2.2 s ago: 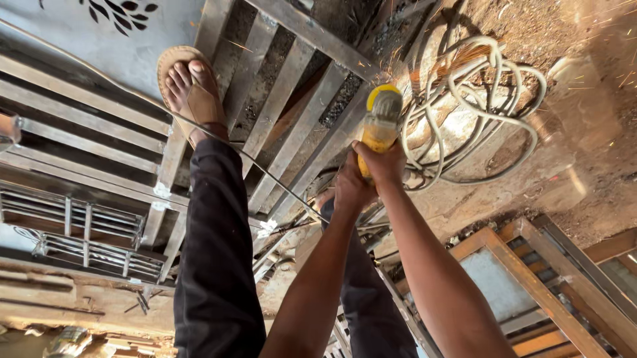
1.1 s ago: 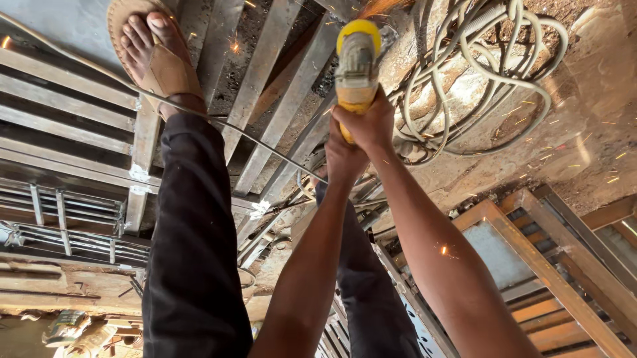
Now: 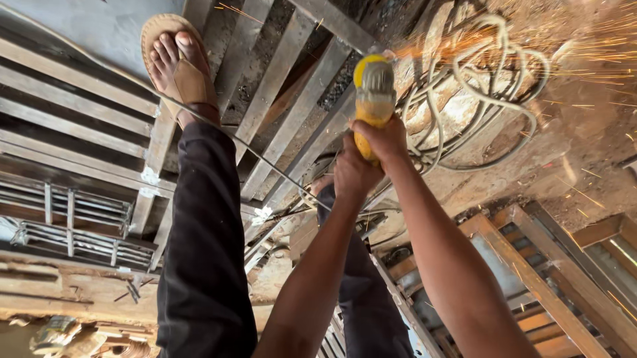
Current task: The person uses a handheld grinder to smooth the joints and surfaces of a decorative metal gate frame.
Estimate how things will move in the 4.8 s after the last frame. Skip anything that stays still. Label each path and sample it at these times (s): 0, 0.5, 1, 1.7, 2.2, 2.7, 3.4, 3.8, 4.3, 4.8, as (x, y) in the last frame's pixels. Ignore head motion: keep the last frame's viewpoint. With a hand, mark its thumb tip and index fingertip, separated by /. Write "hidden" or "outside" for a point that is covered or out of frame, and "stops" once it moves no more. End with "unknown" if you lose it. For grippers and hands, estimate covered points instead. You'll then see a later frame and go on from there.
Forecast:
yellow angle grinder: (373, 103) (374, 110) (375, 119) (380, 110) (375, 109) (382, 96) (384, 103) (390, 106) (391, 97) (397, 91)
left hand: (389, 159)/(354, 137) (388, 159)/(354, 140) (390, 167)/(357, 145) (396, 160)/(360, 136) (393, 158)/(358, 137) (393, 152)/(361, 134) (397, 157)/(363, 135) (397, 157)/(363, 129) (397, 147)/(364, 128) (392, 149)/(365, 122)
right hand: (355, 126)/(366, 114) (355, 126)/(365, 117) (357, 135)/(368, 124) (360, 128)/(373, 117) (356, 127)/(371, 114) (359, 124)/(372, 114) (364, 122)/(376, 111) (367, 122)/(376, 114) (368, 114)/(376, 105) (374, 110)/(381, 102)

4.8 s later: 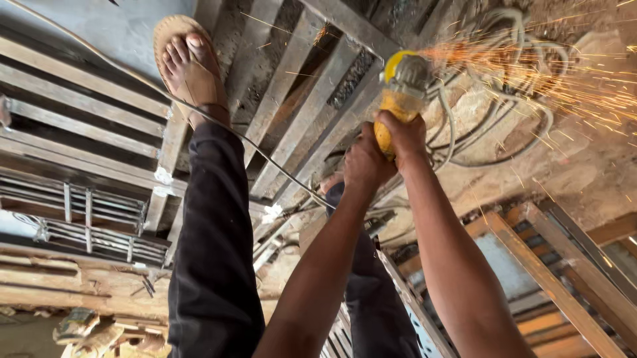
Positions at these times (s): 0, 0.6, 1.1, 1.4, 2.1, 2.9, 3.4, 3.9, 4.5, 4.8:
yellow angle grinder: (401, 99) (404, 98) (406, 112) (404, 110) (388, 114) (361, 83) (341, 44) (338, 22) (324, 38) (333, 101)
left hand: (397, 156)/(370, 129) (396, 152)/(371, 132) (399, 161)/(372, 139) (399, 169)/(372, 139) (389, 166)/(360, 134) (369, 139)/(342, 113) (354, 113)/(322, 87) (350, 95)/(316, 71) (344, 102)/(307, 85) (350, 155)/(321, 137)
right hand: (378, 118)/(385, 109) (384, 118)/(387, 117) (386, 121)/(387, 117) (384, 125)/(387, 119) (367, 128)/(378, 118) (337, 105)/(350, 93) (319, 68)/(332, 57) (315, 50)/(328, 45) (301, 65)/(315, 49) (315, 119)/(325, 107)

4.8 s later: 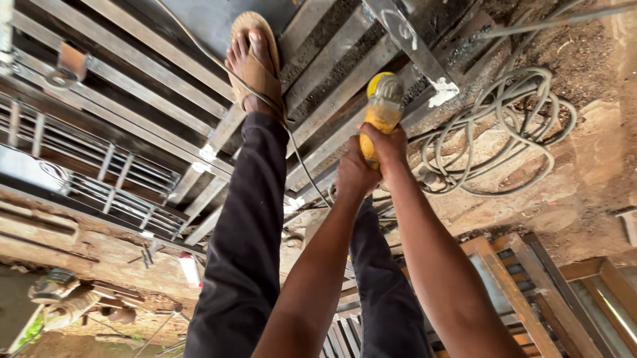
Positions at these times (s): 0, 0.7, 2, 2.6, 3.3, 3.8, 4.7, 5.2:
yellow angle grinder: (381, 114) (372, 110) (360, 49) (382, 30) (374, 32) (364, 34) (353, 29) (346, 30)
left hand: (385, 165)/(362, 144) (373, 157)/(348, 132) (377, 94)/(339, 74) (387, 91)/(358, 67) (379, 91)/(350, 66) (374, 96)/(342, 76) (374, 97)/(333, 72) (372, 93)/(331, 70)
right hand: (362, 126)/(371, 117) (352, 128)/(369, 121) (337, 65)/(362, 47) (354, 54)/(390, 29) (345, 60)/(379, 34) (338, 58)/(359, 43) (333, 56)/(351, 48) (328, 61)/(341, 53)

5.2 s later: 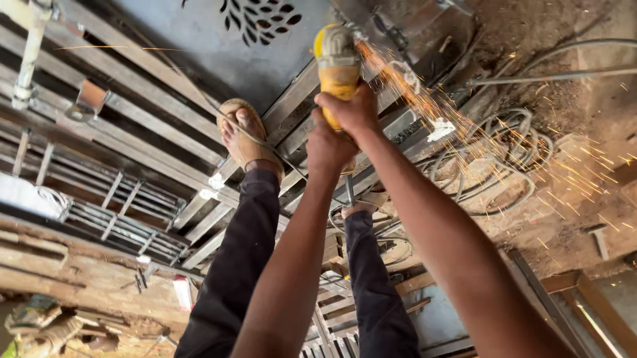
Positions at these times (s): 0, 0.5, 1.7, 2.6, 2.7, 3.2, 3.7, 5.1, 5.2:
yellow angle grinder: (338, 74) (343, 80) (350, 79) (346, 74) (353, 69) (353, 77) (357, 76) (351, 71) (340, 77)
left hand: (362, 130)/(324, 108) (361, 130)/(318, 110) (361, 129)/(328, 113) (365, 126)/(332, 107) (369, 125)/(332, 109) (365, 123)/(329, 111) (367, 130)/(336, 119) (357, 128)/(323, 113) (352, 129)/(322, 107)
right hand: (321, 100)/(333, 92) (325, 99)/(344, 90) (329, 96)/(347, 91) (329, 99)/(345, 88) (334, 90)/(347, 85) (333, 94)/(344, 89) (336, 93)/(344, 87) (330, 91)/(340, 92) (323, 99)/(339, 98)

